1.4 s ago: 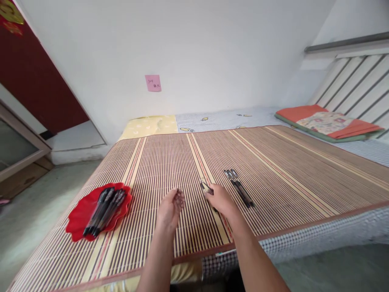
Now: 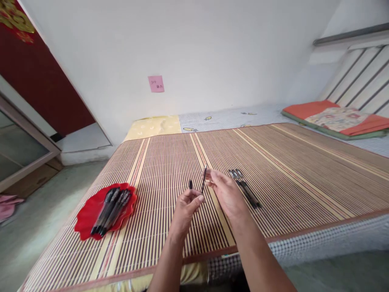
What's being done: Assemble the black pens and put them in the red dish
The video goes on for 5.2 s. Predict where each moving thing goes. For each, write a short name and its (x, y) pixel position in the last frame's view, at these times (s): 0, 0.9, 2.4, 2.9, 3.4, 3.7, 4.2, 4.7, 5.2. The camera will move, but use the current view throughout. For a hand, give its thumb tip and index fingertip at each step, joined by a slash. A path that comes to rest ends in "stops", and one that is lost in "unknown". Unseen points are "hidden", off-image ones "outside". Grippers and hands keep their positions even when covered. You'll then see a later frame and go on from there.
black pen barrel: (191, 188) (202, 193) (203, 194) (205, 196) (204, 192) (205, 193) (205, 202) (205, 202) (207, 200)
thin black pen refill: (204, 182) (227, 173) (225, 176) (222, 181) (208, 183) hidden hidden hidden hidden
left hand: (204, 195)/(200, 197) (203, 192)/(213, 199) (205, 194)/(214, 202) (207, 196)/(213, 199) (205, 193)/(211, 195) (206, 193)/(212, 195) (208, 192)/(213, 195) stops
right hand: (210, 172)/(203, 173) (242, 163)/(241, 164) (238, 165)/(237, 162) (233, 168)/(228, 165) (214, 178)/(205, 174) (208, 182)/(202, 184) (208, 177)/(204, 181) (209, 178)/(205, 179) (207, 178)/(209, 180)

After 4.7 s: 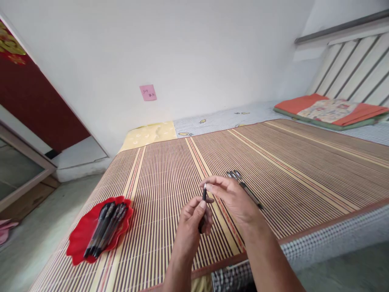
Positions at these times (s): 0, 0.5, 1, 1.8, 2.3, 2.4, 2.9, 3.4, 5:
black pen barrel: (203, 210) (205, 207) (205, 205) (194, 197) (188, 200) (189, 202) (191, 203) (200, 199) (109, 214)
clear and black pen cap: (229, 174) (229, 174) (229, 174) (229, 174) (227, 176) (226, 177) (210, 185) (211, 175) (110, 203)
left hand: (205, 199)/(211, 202) (207, 201)/(213, 204) (207, 200)/(211, 201) (198, 196)/(197, 196) (192, 196)/(192, 198) (192, 195)/(192, 197) (193, 195)/(195, 198) (202, 199)/(202, 201) (109, 218)/(107, 220)
right hand: (204, 185)/(201, 185) (203, 185)/(205, 186) (203, 185)/(202, 189) (210, 177)/(206, 177) (227, 182)/(222, 180) (229, 182)/(223, 182) (212, 187)/(208, 180) (209, 174)/(211, 171) (211, 176)/(209, 177)

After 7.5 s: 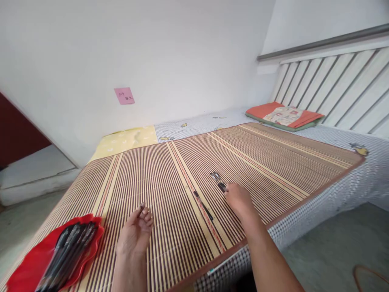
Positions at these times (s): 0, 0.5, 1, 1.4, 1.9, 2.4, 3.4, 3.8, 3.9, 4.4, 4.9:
black pen barrel: (204, 206) (204, 206) (216, 195) (216, 197) (216, 197) (215, 191) (211, 201) (211, 201) (211, 201) (201, 199) (188, 220)
left hand: (143, 208)/(143, 207) (143, 208)/(144, 206) (142, 208)/(144, 207) (142, 209)/(143, 208) (142, 209)/(143, 208) (143, 209)/(143, 207) (145, 208)/(144, 208) (145, 209)/(144, 208) (145, 208)/(145, 208) (145, 208)/(145, 207) (151, 205)/(153, 205)
right hand: (228, 191)/(226, 194) (222, 195)/(220, 196) (227, 191)/(224, 193) (226, 191)/(224, 194) (228, 191)/(226, 193) (224, 192)/(223, 194) (222, 195)/(221, 194) (219, 195)/(220, 199) (216, 197)/(217, 201) (208, 197)/(208, 197) (198, 200)/(196, 201)

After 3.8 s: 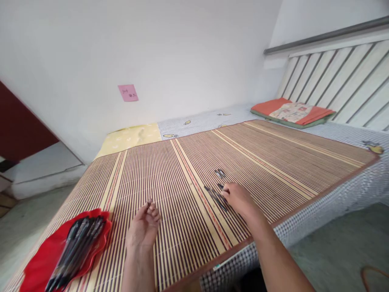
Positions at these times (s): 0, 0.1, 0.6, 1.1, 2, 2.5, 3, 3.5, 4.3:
black pen barrel: (215, 199) (215, 199) (205, 196) (193, 216) (176, 202) (174, 202) (179, 202) (179, 214) (186, 212)
thin black pen refill: hidden hidden hidden (201, 195) (200, 189) (185, 196) (191, 202) (209, 194) (191, 195)
left hand: (150, 204)/(150, 203) (150, 204)/(150, 203) (150, 204)/(151, 203) (156, 201)/(158, 201) (178, 202)/(177, 206) (187, 205)/(183, 208) (183, 202)/(190, 208) (181, 201)/(188, 198) (187, 201)/(193, 210)
right hand: (223, 192)/(225, 196) (221, 195)/(221, 198) (213, 194)/(212, 194) (202, 196)/(200, 198) (193, 191)/(193, 191) (183, 190)/(185, 191) (194, 181)/(192, 183) (211, 171)/(210, 171) (186, 186)/(188, 196)

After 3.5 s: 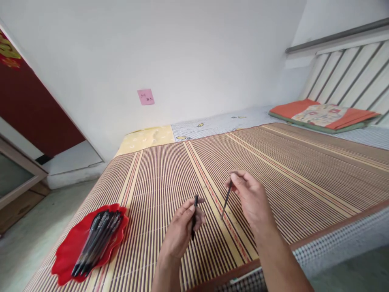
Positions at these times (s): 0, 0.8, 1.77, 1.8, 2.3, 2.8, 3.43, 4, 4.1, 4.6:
black pen barrel: (194, 217) (201, 215) (199, 211) (199, 211) (190, 206) (184, 205) (192, 203) (196, 203) (198, 201) (202, 203)
thin black pen refill: (227, 199) (207, 198) (215, 212) (216, 212) (221, 221) (219, 206) (205, 199) (208, 202) (211, 200) (226, 183)
left hand: (197, 204)/(203, 201) (204, 204)/(209, 214) (199, 208)/(203, 220) (198, 209)/(203, 220) (193, 200)/(197, 209) (189, 199)/(190, 207) (205, 209)/(198, 213) (205, 208)/(203, 213) (201, 204)/(206, 212) (203, 204)/(210, 213)
right hand: (229, 175)/(227, 175) (203, 188)/(204, 199) (197, 193)/(197, 206) (197, 193)/(197, 206) (215, 186)/(214, 193) (218, 212)/(221, 214) (209, 185)/(208, 190) (211, 188)/(211, 192) (221, 180)/(219, 182) (244, 169)/(241, 171)

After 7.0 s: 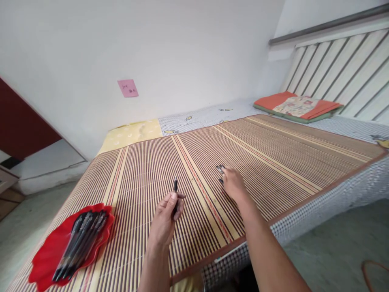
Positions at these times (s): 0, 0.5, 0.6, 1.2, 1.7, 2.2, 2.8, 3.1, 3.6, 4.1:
black pen barrel: (175, 199) (175, 198) (175, 198) (178, 195) (188, 194) (189, 199) (186, 203) (186, 204) (189, 206) (191, 210)
clear and black pen cap: (219, 170) (211, 176) (207, 178) (204, 183) (200, 173) (193, 184) (189, 182) stops
left hand: (176, 192)/(184, 198) (177, 192)/(184, 198) (177, 192)/(184, 199) (179, 192)/(187, 199) (189, 196)/(194, 204) (192, 199)/(195, 202) (187, 199)/(197, 203) (189, 200)/(197, 206) (195, 199)/(195, 204) (194, 202)/(200, 210)
right hand: (224, 174)/(219, 170) (216, 176)/(212, 173) (209, 180)/(206, 179) (201, 185)/(199, 184) (200, 172)/(197, 167) (191, 184)/(193, 186) (191, 186)/(184, 179) (189, 185)/(186, 185) (188, 183)/(191, 184) (190, 182)/(190, 184)

